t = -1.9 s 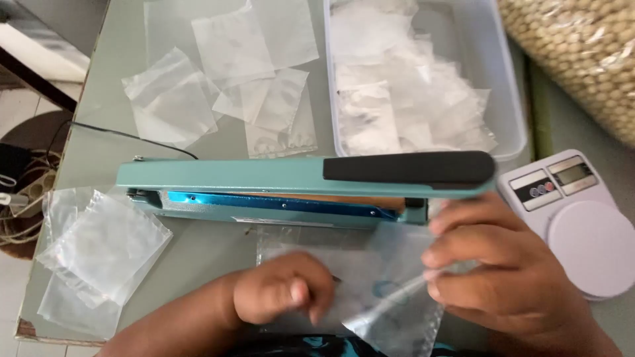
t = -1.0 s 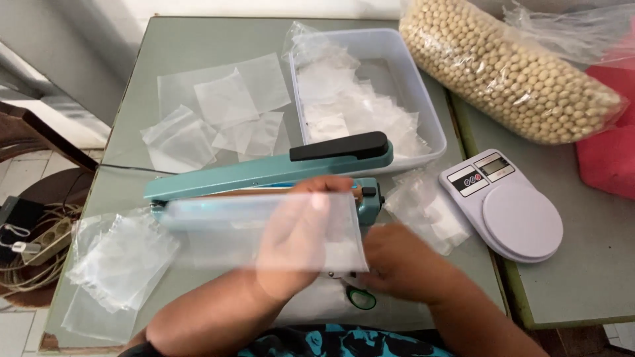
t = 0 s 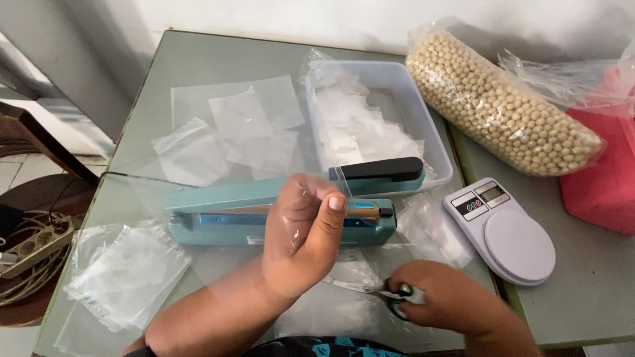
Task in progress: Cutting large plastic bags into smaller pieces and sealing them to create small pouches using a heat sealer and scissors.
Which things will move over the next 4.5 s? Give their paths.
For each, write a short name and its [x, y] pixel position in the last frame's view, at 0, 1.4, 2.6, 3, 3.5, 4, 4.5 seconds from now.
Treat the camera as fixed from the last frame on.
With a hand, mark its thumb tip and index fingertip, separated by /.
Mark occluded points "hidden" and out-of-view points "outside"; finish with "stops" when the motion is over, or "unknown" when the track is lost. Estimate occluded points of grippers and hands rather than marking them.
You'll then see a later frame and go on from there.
clear plastic bag: [253, 233] [306, 209] [302, 209] [314, 212] [309, 213] [320, 211] [326, 214]
green-handled scissors: [385, 293] [381, 250] [376, 247] [385, 251] [382, 251] [389, 254] [392, 254]
left hand: [334, 196]/[332, 203] [379, 209]/[373, 218] [374, 209]/[368, 218] [385, 216]/[380, 224] [382, 217]/[377, 226] [392, 223]/[388, 226] [395, 227]/[390, 232]
right hand: [399, 308]/[395, 302] [386, 300]/[366, 251] [374, 293]/[364, 255] [385, 301]/[370, 247] [380, 299]/[369, 248] [386, 301]/[373, 241] [390, 296]/[374, 247]

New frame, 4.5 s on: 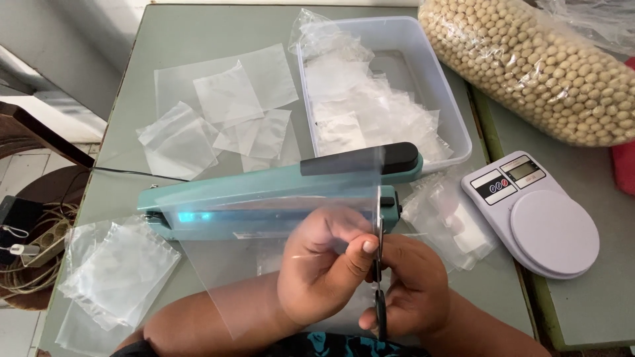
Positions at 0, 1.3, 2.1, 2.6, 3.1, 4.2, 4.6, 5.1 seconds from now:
clear plastic bag: [278, 228] [282, 228] [281, 230] [282, 227] [289, 227] [238, 129] [323, 176] [341, 209]
green-handled scissors: [379, 263] [382, 266] [381, 264] [388, 264] [385, 267] [378, 298] [332, 297] [332, 305]
left hand: [367, 243]/[362, 249] [368, 240]/[361, 248] [370, 245]/[363, 250] [370, 241]/[365, 250] [374, 246]/[366, 248] [319, 189]/[312, 177] [334, 200]/[320, 224] [338, 208]/[333, 224]
right hand: [365, 325]/[356, 255] [379, 331]/[353, 251] [375, 330]/[362, 242] [393, 323]/[357, 267] [380, 328]/[351, 257] [369, 333]/[369, 293] [362, 306]/[370, 296] [367, 311]/[377, 303]

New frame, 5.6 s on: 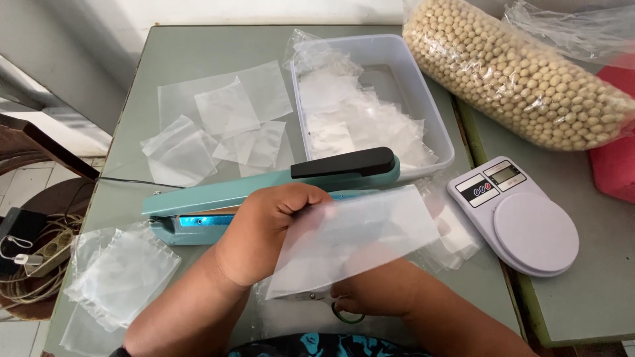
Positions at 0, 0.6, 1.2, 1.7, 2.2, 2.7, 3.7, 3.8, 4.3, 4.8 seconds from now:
clear plastic bag: [349, 241] [326, 239] [324, 312] [405, 319] [369, 299] [328, 294] [401, 146] [392, 141] [382, 133] [393, 112]
green-handled scissors: [327, 299] [327, 300] [351, 337] [331, 311] [301, 304] [229, 278] [228, 273] stops
left hand: [325, 222]/[332, 221] [308, 262]/[307, 271] [299, 337]/[306, 310] [306, 316]/[306, 272] [277, 298]/[283, 284] [207, 294]/[207, 280] [205, 296]/[206, 280] [202, 300]/[212, 280] [203, 292]/[215, 278] [199, 288]/[210, 272]
right hand: [341, 304]/[352, 304] [339, 304]/[341, 298] [349, 326]/[389, 323] [429, 272]/[415, 267] [396, 278]/[384, 261] [331, 279]/[325, 271] [415, 113]/[407, 121] [405, 104]/[396, 111] [395, 110]/[401, 118] [408, 77]/[398, 81]

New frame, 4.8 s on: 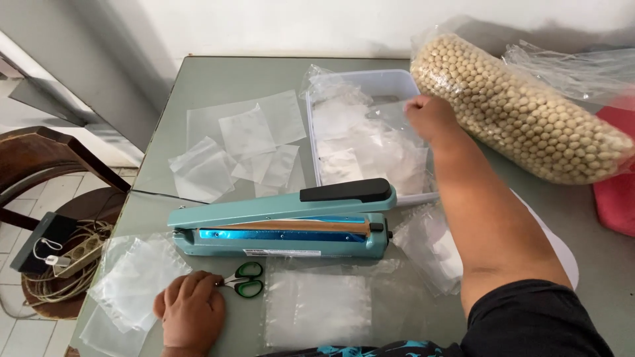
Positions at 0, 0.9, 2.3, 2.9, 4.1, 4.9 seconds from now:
clear plastic bag: [397, 139] outside [316, 212] [331, 246] [326, 269] [328, 262]
left hand: [211, 295]/[222, 280] [281, 322]/[295, 283] [248, 203]/[266, 187] [298, 223]/[309, 225] [313, 269]/[329, 259] [308, 255]/[332, 270]
right hand: [411, 109]/[403, 112] [414, 306]/[404, 258] [364, 240]/[361, 223] [375, 251]/[367, 223] [349, 227]/[370, 239] [344, 225]/[352, 224]

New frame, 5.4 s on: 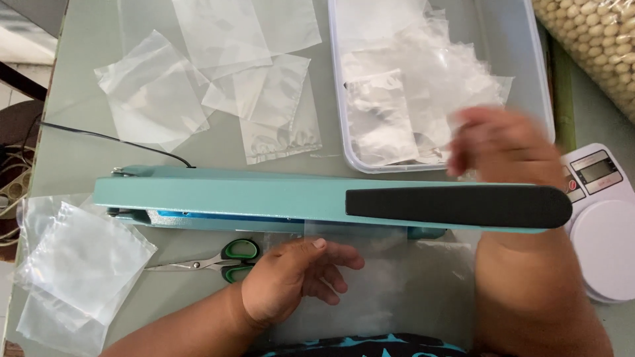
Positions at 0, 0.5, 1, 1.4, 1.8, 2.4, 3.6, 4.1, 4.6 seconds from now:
teal heat sealer: [308, 205] [296, 201] [281, 200] stops
left hand: [321, 241]/[354, 257] [323, 240]/[354, 256] [321, 239]/[353, 258] [321, 238]/[353, 258] [319, 238]/[351, 256] [323, 248]/[349, 244] stops
right hand: [505, 140]/[464, 117] [462, 215]/[491, 210] [413, 229]/[421, 180] [392, 221]/[411, 186] [393, 222]/[407, 184] [393, 224]/[407, 195] [393, 225]/[401, 201] [393, 225]/[404, 203] [392, 224]/[404, 196]

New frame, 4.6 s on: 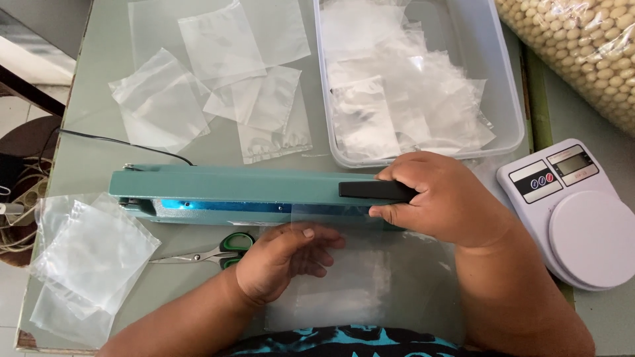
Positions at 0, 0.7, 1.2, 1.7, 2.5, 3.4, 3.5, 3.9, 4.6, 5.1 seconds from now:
teal heat sealer: [273, 195] [272, 196] [272, 196] [271, 196] [288, 191] stops
left hand: [310, 232]/[338, 236] [312, 234]/[337, 238] [311, 234]/[338, 240] [312, 234]/[337, 240] [310, 230]/[337, 238] [307, 228]/[338, 238] [307, 229]/[339, 236] [310, 231]/[336, 232] [311, 244]/[337, 236] [312, 248]/[338, 241]
right hand: [372, 212]/[384, 187] [375, 214]/[385, 184] [376, 213]/[385, 181] [376, 213]/[388, 185] [412, 206]/[452, 154] [377, 192]/[388, 187] [380, 193]/[378, 165] [384, 200]/[381, 171] [391, 223]/[387, 213] [393, 218]/[391, 220]

